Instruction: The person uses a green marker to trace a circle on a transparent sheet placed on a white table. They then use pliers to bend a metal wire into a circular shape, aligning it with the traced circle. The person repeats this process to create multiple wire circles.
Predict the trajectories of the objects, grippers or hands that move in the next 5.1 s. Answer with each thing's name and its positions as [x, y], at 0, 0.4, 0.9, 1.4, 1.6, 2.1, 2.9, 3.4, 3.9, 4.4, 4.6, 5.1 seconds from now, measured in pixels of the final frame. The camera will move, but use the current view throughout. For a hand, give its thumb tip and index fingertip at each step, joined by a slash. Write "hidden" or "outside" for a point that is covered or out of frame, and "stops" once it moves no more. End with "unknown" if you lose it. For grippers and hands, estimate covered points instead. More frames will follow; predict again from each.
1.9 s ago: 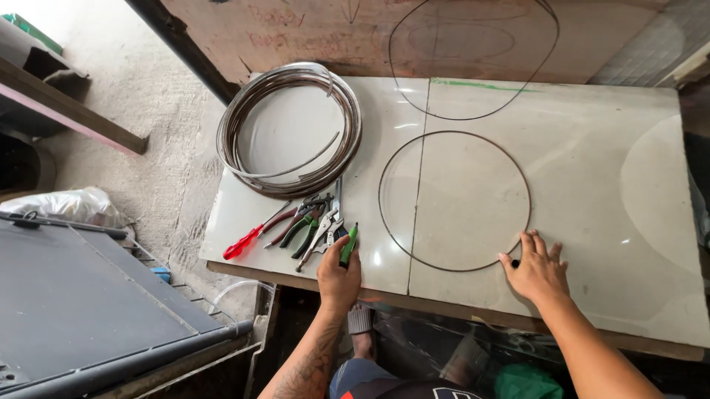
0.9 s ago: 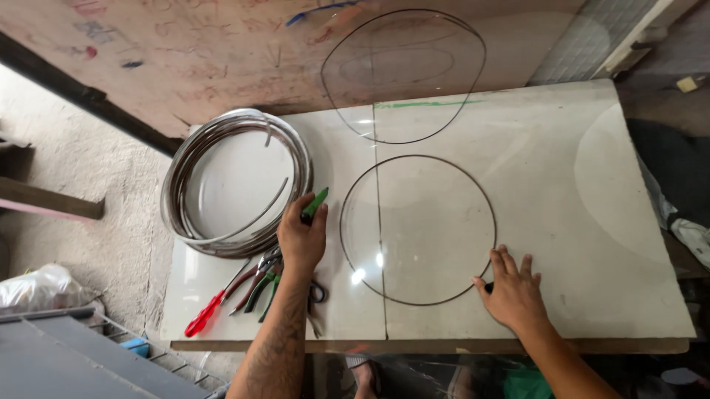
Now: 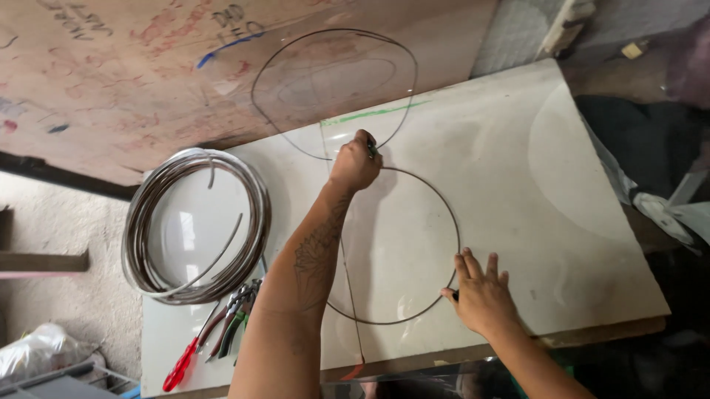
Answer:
green marker: [369, 147] [424, 156] [425, 158] [376, 152] [349, 157] [307, 194] [302, 283] [306, 303] [267, 272] [268, 253] [282, 215] [293, 202]
left hand: [375, 156]/[369, 145] [423, 163]/[420, 153] [423, 165]/[420, 156] [374, 155]/[371, 150] [347, 162]/[345, 154] [306, 197]/[303, 190] [307, 289]/[301, 279] [314, 306]/[304, 296] [272, 275]/[262, 269] [272, 257]/[264, 249] [285, 217]/[280, 208] [296, 205]/[293, 199]

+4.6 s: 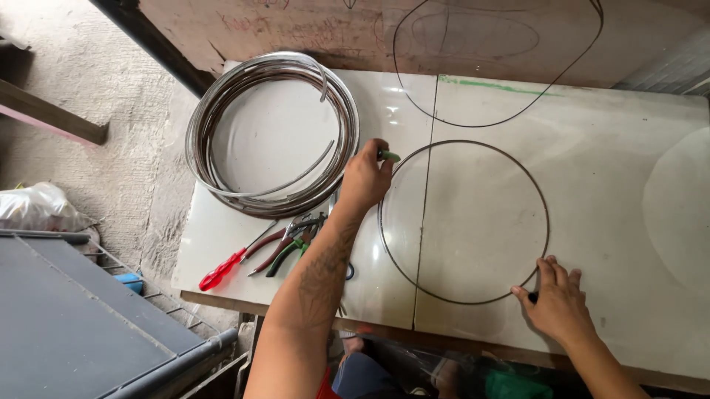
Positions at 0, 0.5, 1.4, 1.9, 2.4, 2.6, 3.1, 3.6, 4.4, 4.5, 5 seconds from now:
green marker: [386, 156] [398, 147] [382, 176] [374, 213] [388, 265] [398, 280] [435, 303] [490, 317] [470, 317] stops
black marker cap: [532, 297] [531, 297] [530, 296] [530, 296] [530, 295] [529, 293] [529, 293] [529, 293] [532, 295] [532, 295] [547, 302]
left hand: [390, 160]/[385, 149] [401, 152]/[399, 144] [382, 182]/[381, 175] [373, 218]/[374, 214] [385, 273]/[388, 262] [399, 284]/[401, 273] [433, 308]/[440, 297] [485, 323]/[495, 311] [469, 337]/[461, 323] [470, 338]/[462, 324] [470, 333]/[461, 314]
right hand: [514, 286]/[543, 260] [513, 287]/[543, 259] [513, 286]/[542, 259] [514, 285]/[542, 259] [518, 287]/[545, 259] [521, 289]/[545, 263] [524, 290]/[547, 264] [525, 291]/[548, 264] [530, 292]/[551, 265] [531, 293]/[551, 265] [541, 296]/[563, 271]

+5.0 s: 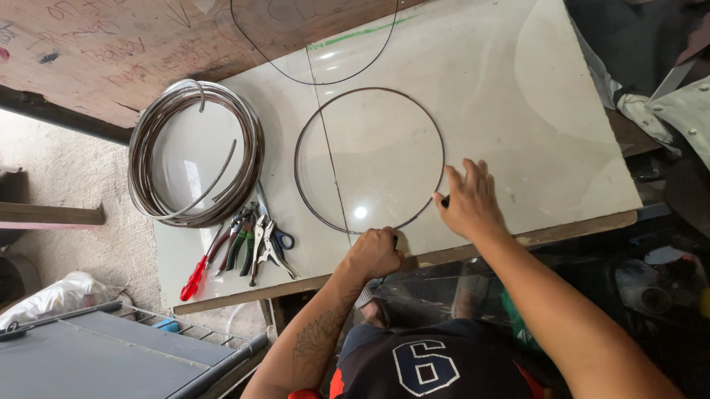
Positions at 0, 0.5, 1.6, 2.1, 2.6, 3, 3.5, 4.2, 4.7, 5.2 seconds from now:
green marker: [394, 239] [394, 238] [417, 213] [450, 174] [447, 113] [419, 82] [372, 117] [338, 254] [375, 268] [389, 265]
black marker cap: [445, 202] [415, 255] [414, 256] [416, 255] [416, 256] [416, 255] [414, 254] [408, 262] [399, 268] [401, 262]
left hand: [396, 253]/[391, 242] [395, 254]/[387, 246] [418, 220]/[420, 209] [447, 187]/[446, 177] [444, 123]/[443, 114] [416, 89]/[413, 83] [372, 117]/[364, 112] [337, 266]/[327, 266] [366, 276]/[372, 260] [379, 274]/[382, 267]
right hand: [437, 199]/[449, 169] [408, 250]/[405, 223] [408, 248]/[424, 255] [411, 249]/[407, 222] [405, 254]/[407, 219] [407, 253]/[408, 219] [407, 253]/[408, 219] [402, 262]/[402, 226] [396, 273]/[398, 237] [396, 270]/[401, 233]

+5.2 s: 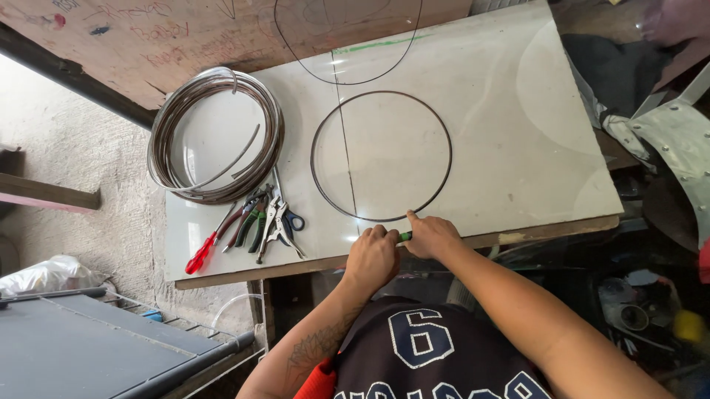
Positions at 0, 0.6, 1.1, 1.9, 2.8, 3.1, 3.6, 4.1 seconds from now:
green marker: [401, 237] [400, 238] [380, 230] [335, 243] [266, 213] [263, 224] stops
black marker cap: [412, 235] [414, 234] [389, 218] [335, 232] [268, 200] stops
left hand: [389, 248]/[392, 243] [392, 248]/[394, 237] [379, 241]/[383, 232] [333, 220]/[344, 250] [273, 228]/[255, 215] [376, 241]/[349, 207] [382, 239]/[354, 211] [382, 238]/[365, 230]
right hand: [405, 244]/[411, 214] [423, 249]/[413, 213] [425, 254]/[411, 215] [424, 253]/[411, 215] [424, 253]/[413, 215] [425, 252]/[414, 215] [415, 254]/[410, 215] [424, 246]/[432, 213]

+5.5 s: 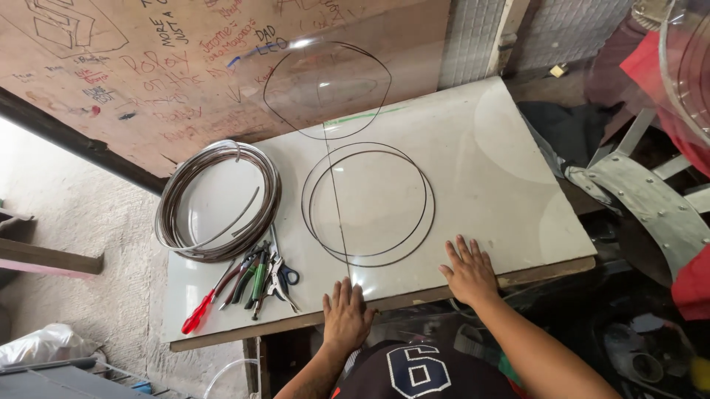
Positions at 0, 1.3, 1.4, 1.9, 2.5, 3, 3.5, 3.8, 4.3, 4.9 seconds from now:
transparent plastic sheet: [405, 158] [399, 142] [397, 139] [403, 136] [414, 145] [405, 163] [401, 169] [401, 165] [399, 156] [404, 160]
left hand: [373, 309]/[358, 286] [332, 86]/[324, 47] [337, 85]/[322, 37] [362, 109]/[327, 60] [368, 156]/[349, 116] [344, 215]/[351, 212] [367, 215]/[364, 207] [375, 196]/[373, 195] [351, 118]/[358, 116] [395, 138]/[400, 130]
right hand: [440, 265]/[448, 241] [429, 265]/[444, 229] stops

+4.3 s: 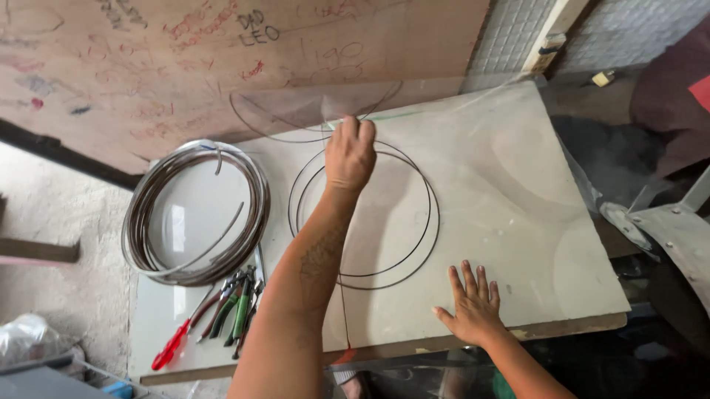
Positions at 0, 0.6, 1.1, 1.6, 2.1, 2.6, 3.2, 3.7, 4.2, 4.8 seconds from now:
transparent plastic sheet: [408, 181] [414, 183] [420, 185] [413, 188] [432, 175] [418, 179] [406, 242] [413, 232] [412, 225] [417, 228]
left hand: [354, 137]/[363, 136] [406, 160]/[412, 151] [399, 143]/[390, 126] [442, 204]/[447, 195] [439, 27]/[416, 43] [398, 180]/[389, 169] [410, 353]/[396, 311] [413, 351]/[398, 309] [388, 344]/[374, 309] [379, 342]/[360, 302]

